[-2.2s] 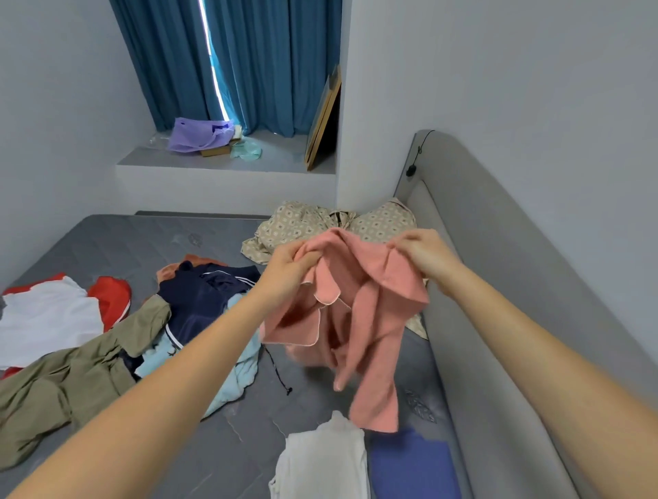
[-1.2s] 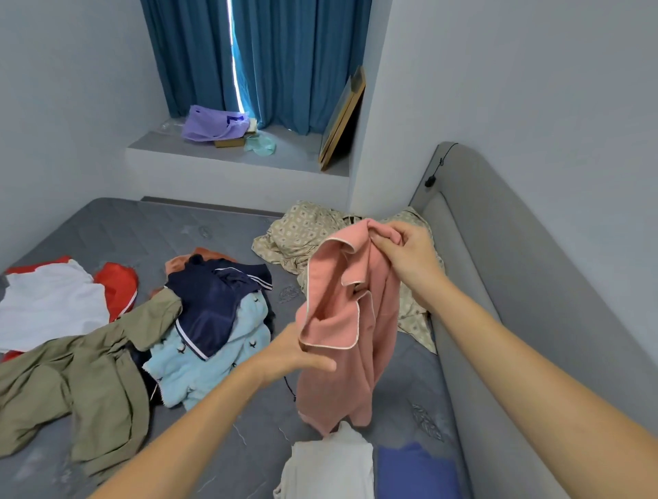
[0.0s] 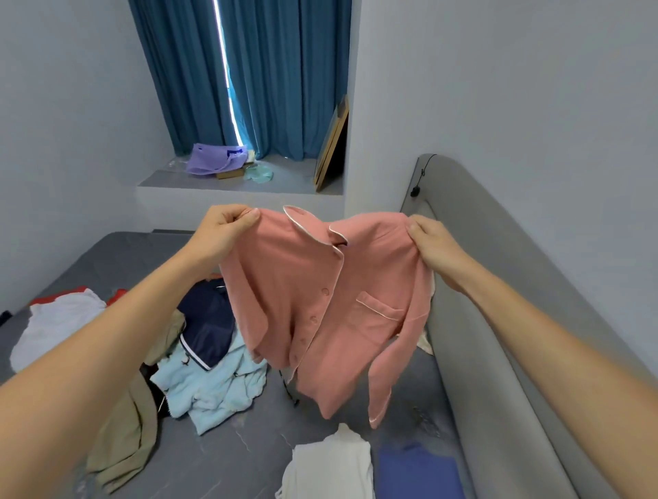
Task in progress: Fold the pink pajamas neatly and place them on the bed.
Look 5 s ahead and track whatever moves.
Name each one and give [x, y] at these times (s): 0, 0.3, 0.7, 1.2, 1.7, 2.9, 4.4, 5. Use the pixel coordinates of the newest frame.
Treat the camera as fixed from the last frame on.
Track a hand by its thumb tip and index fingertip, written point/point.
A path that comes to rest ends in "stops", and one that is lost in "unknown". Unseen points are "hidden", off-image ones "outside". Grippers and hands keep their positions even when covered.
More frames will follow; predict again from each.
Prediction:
pink pajama shirt: [327, 298] [318, 327] [285, 366] [280, 423] [315, 409] [333, 373] [336, 383] [340, 376]
left hand: [260, 211]/[243, 234] [256, 268]/[241, 273] [225, 289]/[199, 291] [222, 350]/[194, 368] [267, 346]/[268, 359] [310, 322]/[307, 319] [389, 389]/[379, 366] [384, 381]/[380, 355]
right hand: [408, 222]/[403, 239] [387, 260]/[396, 267] [382, 274]/[380, 278] [368, 324]/[370, 325] [373, 339]/[368, 331] [359, 322]/[358, 316] [401, 384]/[404, 387] [420, 397]/[425, 392]

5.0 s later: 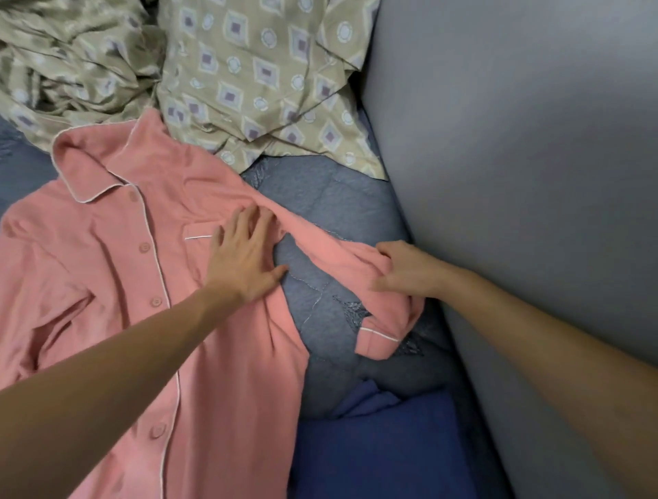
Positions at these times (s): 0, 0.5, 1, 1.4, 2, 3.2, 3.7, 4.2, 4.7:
pink pajama shirt: [154, 309] [151, 297] [135, 303] [152, 324] [146, 339] [122, 358] [99, 365] [100, 357] [126, 335]
left hand: [285, 270]/[265, 212] [229, 289]/[250, 228] [197, 321]/[217, 263] [257, 313]/[267, 266] [284, 328]/[280, 278] [308, 328]/[307, 302] [104, 313]/[110, 294] [56, 341]/[68, 345] [96, 313]/[102, 318]
right hand: [369, 288]/[378, 275] [368, 281]/[384, 269] [372, 301]/[385, 288] [382, 309]/[392, 278] [340, 297]/[336, 260] [323, 284]/[311, 294] [214, 315]/[207, 292] [244, 254]/[260, 234] [293, 185]/[296, 178]

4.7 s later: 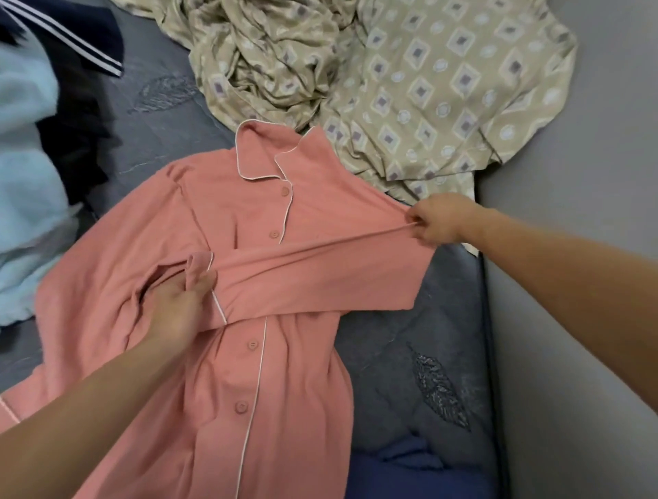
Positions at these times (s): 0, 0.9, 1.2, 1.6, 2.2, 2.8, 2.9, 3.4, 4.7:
pink pajama shirt: [252, 309] [256, 308] [264, 327] [266, 334] [288, 353] [284, 344] [279, 349] [235, 327] [88, 326]
left hand: [213, 273]/[218, 280] [273, 368]/[263, 351] outside/[342, 424] outside/[323, 485] outside outside/[394, 489] outside/[373, 443] [92, 364]/[79, 313] outside
right hand: [412, 233]/[417, 228] [347, 362]/[357, 357] [336, 395]/[335, 395] [340, 393]/[340, 399] [395, 459]/[397, 468] [407, 406]/[411, 394] [385, 387]/[390, 369] [150, 317]/[153, 271] outside

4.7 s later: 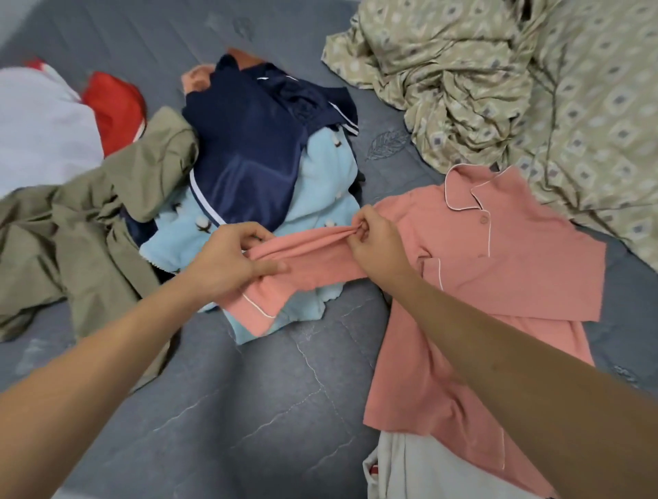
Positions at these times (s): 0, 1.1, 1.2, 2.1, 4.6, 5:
pink pajama shirt: [478, 303] [431, 252] [435, 246] [479, 302] [433, 289] [436, 308]
left hand: [289, 270]/[277, 252] [238, 174]/[244, 147] [276, 196]/[279, 164] [453, 275]/[436, 257] [234, 181]/[231, 162] [347, 226]/[344, 201]
right hand: [359, 241]/[355, 233] [302, 173]/[301, 153] [304, 178]/[305, 152] [470, 275]/[464, 255] [408, 214]/[413, 215] [411, 252]/[408, 239]

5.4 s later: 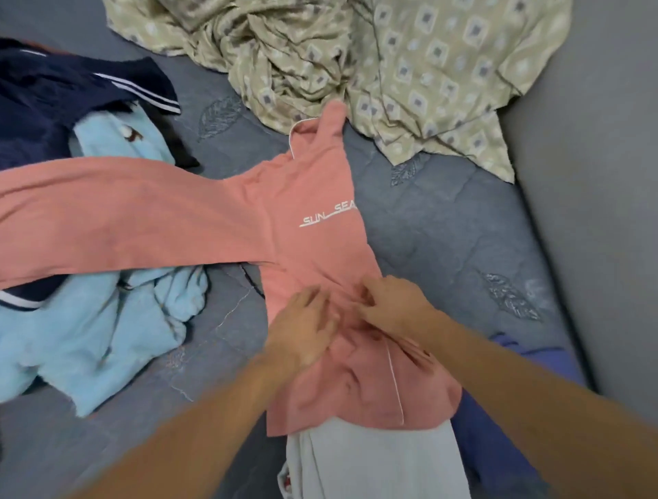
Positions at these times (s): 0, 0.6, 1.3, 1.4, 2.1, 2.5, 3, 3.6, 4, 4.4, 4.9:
pink pajama shirt: [324, 268] [341, 290] [326, 298] [327, 303] [320, 306] [318, 327] [318, 321] [277, 320] [232, 287] [230, 281] [284, 255]
left hand: [337, 312]/[326, 290] [388, 349]/[377, 325] [313, 400]/[302, 392] [325, 397]/[308, 397] [280, 402]/[280, 428] [266, 422]/[270, 453] [335, 442]/[325, 401] [12, 307]/outside outside outside [87, 213]/[86, 178]
right hand: [344, 304]/[374, 302] [417, 365]/[425, 352] [401, 387]/[424, 367] [399, 382]/[413, 380] [383, 395]/[411, 418] [413, 403]/[430, 423] [376, 426]/[370, 380] [147, 284]/[153, 228] [25, 233]/[45, 174] outside/[9, 198] [128, 200]/[121, 196]

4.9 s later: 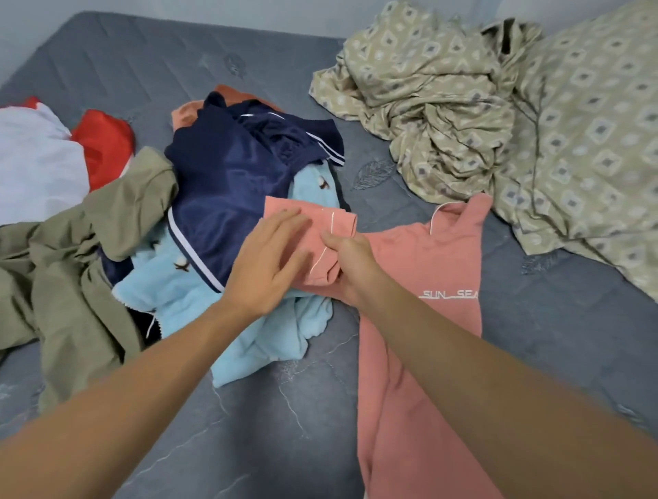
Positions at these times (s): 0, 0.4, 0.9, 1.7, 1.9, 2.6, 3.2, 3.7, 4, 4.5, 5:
pink pajama shirt: [432, 319] [419, 334] [425, 320] [428, 344] [423, 340] [431, 369] [437, 402] [447, 431] [448, 367] [428, 316] [442, 331]
left hand: [306, 245]/[307, 218] [332, 258]/[333, 232] [319, 241]/[296, 208] [405, 270]/[404, 251] [419, 287]/[418, 263] [414, 396]/[379, 349] outside/[390, 484] outside [388, 406]/[393, 410] [389, 376]/[354, 372] [386, 393]/[383, 365]
right hand: [320, 237]/[312, 232] [357, 246]/[361, 246] [327, 241]/[340, 230] [432, 249]/[419, 250] [464, 273]/[465, 272] [461, 392]/[483, 351] outside outside [522, 436]/[523, 430] [463, 385]/[490, 378] [501, 399]/[486, 369]

